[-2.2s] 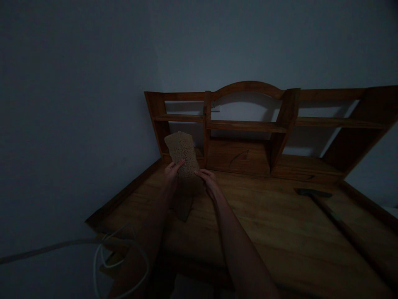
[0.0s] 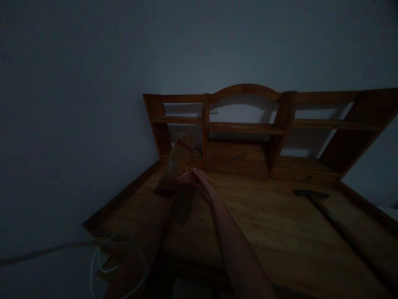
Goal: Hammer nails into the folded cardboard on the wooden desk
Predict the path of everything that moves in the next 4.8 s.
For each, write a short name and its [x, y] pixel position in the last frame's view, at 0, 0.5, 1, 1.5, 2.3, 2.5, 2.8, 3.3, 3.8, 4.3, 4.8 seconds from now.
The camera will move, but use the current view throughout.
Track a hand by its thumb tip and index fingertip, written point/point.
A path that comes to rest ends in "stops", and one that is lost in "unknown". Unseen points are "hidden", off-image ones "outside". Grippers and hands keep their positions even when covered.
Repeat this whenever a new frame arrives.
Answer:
large perforated cardboard with red stripes: [177, 164] [205, 170] [210, 167] [208, 161] [208, 161] [209, 161] [209, 161] [208, 161] [208, 162] [209, 162] [212, 162]
right hand: [197, 170]/[192, 172] [205, 168]/[203, 166] [207, 168]/[205, 167] [205, 170]/[204, 167] [205, 170]/[202, 167] [205, 171]/[202, 168] [205, 170]/[203, 168] [205, 170]/[202, 168] [203, 171]/[201, 168] [205, 170]/[203, 168] [208, 169]/[204, 167]

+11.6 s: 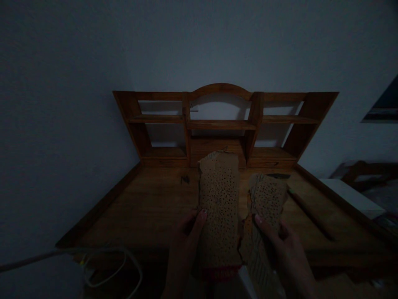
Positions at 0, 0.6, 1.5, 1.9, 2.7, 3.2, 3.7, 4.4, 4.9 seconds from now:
large perforated cardboard with red stripes: [220, 213] [217, 217] [218, 226] [222, 224] [224, 222] [216, 221] [218, 213] [217, 216] [220, 226]
narrow torn cardboard strip: [262, 228] [257, 233] [251, 236] [250, 213] [227, 230] [227, 224] [237, 222] [236, 233] [234, 224]
torn cardboard piece with orange patches: hidden hidden hidden hidden hidden [254, 203] [210, 205] [210, 216] [213, 225]
left hand: [203, 213]/[206, 214] [205, 214]/[206, 215] [200, 218]/[200, 216] [212, 225]/[211, 222] [213, 222]/[209, 221] [211, 220]/[207, 219] [213, 218]/[210, 219] [203, 215]/[203, 213] [202, 218]/[201, 216]
right hand: [259, 218]/[254, 214] [262, 221]/[256, 225] [254, 220]/[247, 214] [251, 232]/[251, 214] [260, 229]/[262, 217] [258, 233]/[261, 223] [217, 229]/[212, 210] [243, 217]/[241, 220] [243, 208]/[241, 210]

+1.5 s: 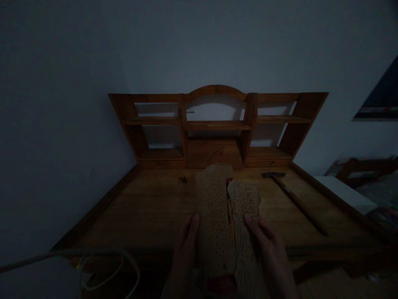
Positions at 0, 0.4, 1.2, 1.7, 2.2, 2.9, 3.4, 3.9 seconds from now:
large perforated cardboard with red stripes: [215, 224] [218, 222] [219, 220] [212, 220] [215, 212] [213, 215] [217, 225] [214, 226]
narrow torn cardboard strip: [246, 233] [244, 210] [223, 228] [222, 222] [233, 220] [232, 231] [230, 222] [227, 224]
torn cardboard piece with orange patches: hidden hidden hidden [248, 201] [206, 205] [207, 215] [210, 224] [209, 227]
left hand: [196, 217]/[197, 215] [208, 224]/[207, 221] [208, 221]/[206, 220] [207, 219]/[204, 218] [209, 217]/[207, 219] [200, 214]/[200, 213] [199, 217]/[198, 215] [200, 213]/[195, 203]
right hand: [249, 217]/[242, 212] [245, 229]/[245, 211] [253, 225]/[255, 214] [252, 229]/[254, 219] [213, 227]/[209, 209] [238, 215]/[237, 218] [238, 206]/[237, 209] [228, 208]/[225, 211]

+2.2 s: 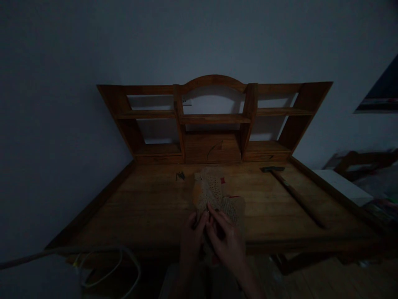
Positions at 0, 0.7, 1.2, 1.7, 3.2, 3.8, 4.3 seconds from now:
large perforated cardboard with red stripes: [213, 208] [211, 211] [215, 220] [212, 223] [210, 220] [209, 219] [206, 213]
narrow torn cardboard strip: [231, 216] [230, 227] [228, 218] [225, 220] [218, 220] [215, 221] [214, 215]
torn cardboard piece with orange patches: [204, 201] [205, 211] [208, 220] [207, 223] [205, 223] [207, 225] [203, 220]
left hand: [207, 213]/[205, 214] [197, 210]/[198, 209] [196, 213]/[196, 211] [197, 209]/[192, 199] [195, 202]/[194, 197] [199, 203]/[201, 208] [195, 200]/[181, 186]
right hand: [211, 224]/[206, 206] [236, 211]/[235, 214] [237, 202]/[236, 204] [226, 204]/[223, 207] [219, 203]/[218, 203] [220, 206]/[216, 210] [221, 206]/[220, 195]

